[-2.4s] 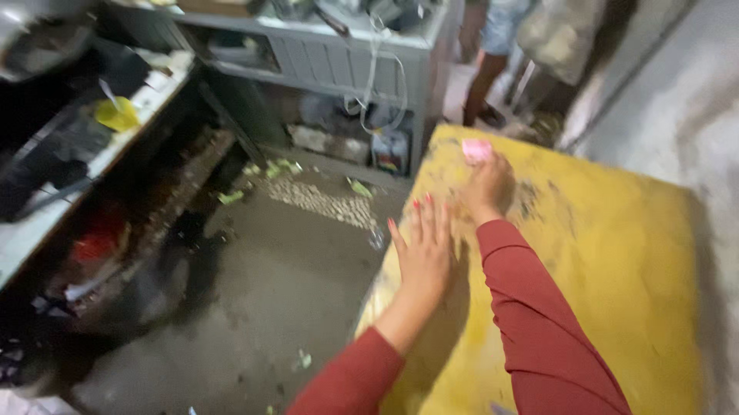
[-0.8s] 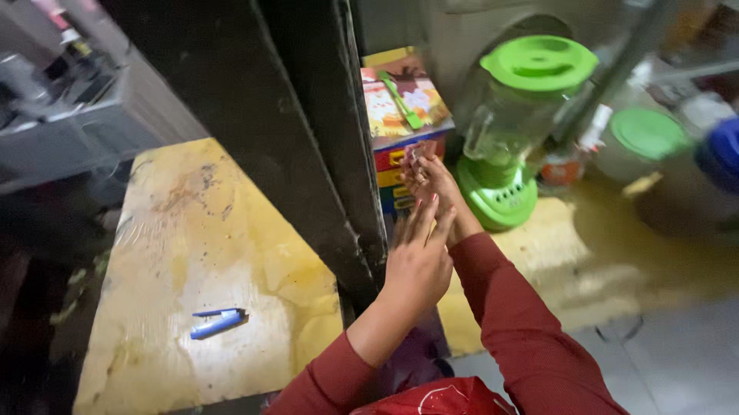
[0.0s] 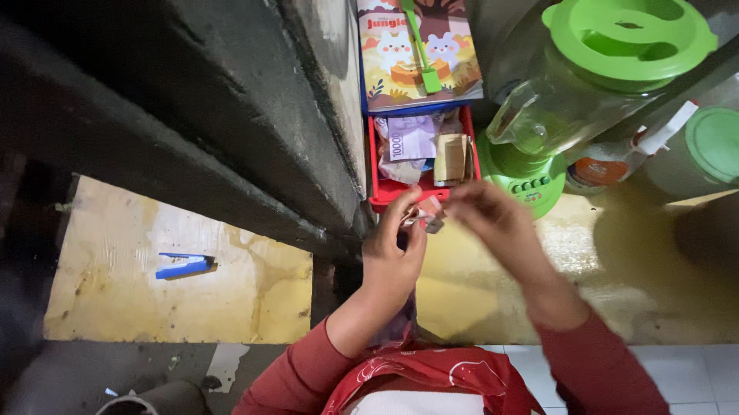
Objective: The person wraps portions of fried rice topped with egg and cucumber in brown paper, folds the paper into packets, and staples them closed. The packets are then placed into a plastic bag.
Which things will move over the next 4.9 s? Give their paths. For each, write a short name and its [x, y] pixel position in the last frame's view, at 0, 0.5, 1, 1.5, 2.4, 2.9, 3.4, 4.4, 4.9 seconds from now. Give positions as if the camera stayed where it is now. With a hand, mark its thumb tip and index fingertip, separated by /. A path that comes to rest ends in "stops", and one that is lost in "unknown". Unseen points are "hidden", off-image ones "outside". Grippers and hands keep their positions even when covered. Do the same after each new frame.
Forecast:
folded pink banknote: [427, 213] [421, 229] hidden hidden hidden hidden hidden hidden hidden
small red plastic drawer: [423, 167] [423, 167] [423, 167] [431, 162] [416, 139] [416, 139] hidden hidden hidden
purple banknote: [410, 137] [397, 135] [439, 83] [478, 259] [446, 208] [292, 342] outside [27, 165] [176, 71]
left hand: [422, 224]/[416, 190] [411, 237]/[416, 215] [424, 216]/[439, 201] [452, 182]/[434, 147] [439, 199]/[408, 147] [263, 353]/[215, 303] outside outside outside
right hand: [453, 212]/[457, 191] [419, 173]/[409, 149] [475, 56]/[475, 56] [475, 231]/[459, 219] [455, 184]/[443, 153] [329, 295]/[312, 251] [24, 401]/outside [71, 170]/[77, 162] [182, 82]/[183, 76]

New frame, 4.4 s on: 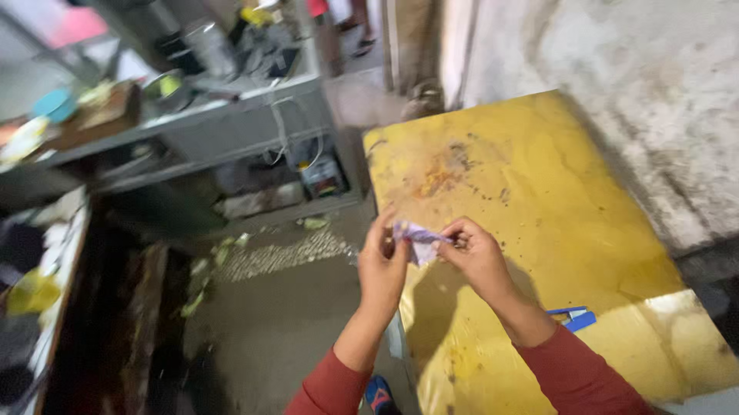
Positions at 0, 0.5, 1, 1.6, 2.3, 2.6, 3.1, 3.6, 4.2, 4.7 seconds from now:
purple banknote: [419, 241] [453, 136] [462, 132] [456, 142] [456, 142] hidden hidden hidden hidden hidden
left hand: [404, 237]/[390, 209] [375, 228]/[371, 204] [400, 216]/[395, 188] [359, 312]/[319, 255] outside outside [103, 283]/[42, 248] [41, 175]/outside outside outside
right hand: [442, 240]/[445, 232] [456, 145]/[458, 139] [437, 150]/[454, 129] [389, 298]/[381, 243] outside outside [143, 266]/[128, 223] [63, 157]/[42, 133] outside outside

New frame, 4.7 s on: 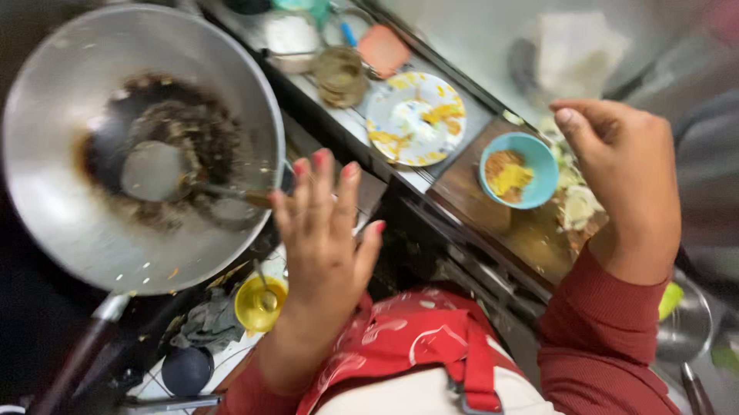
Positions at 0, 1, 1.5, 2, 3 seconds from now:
steel electric kettle: hidden outside [167, 147] outside outside
left hand: [377, 229]/[350, 171] [223, 276]/[147, 253] outside outside outside
right hand: [565, 115]/[565, 102] outside unknown

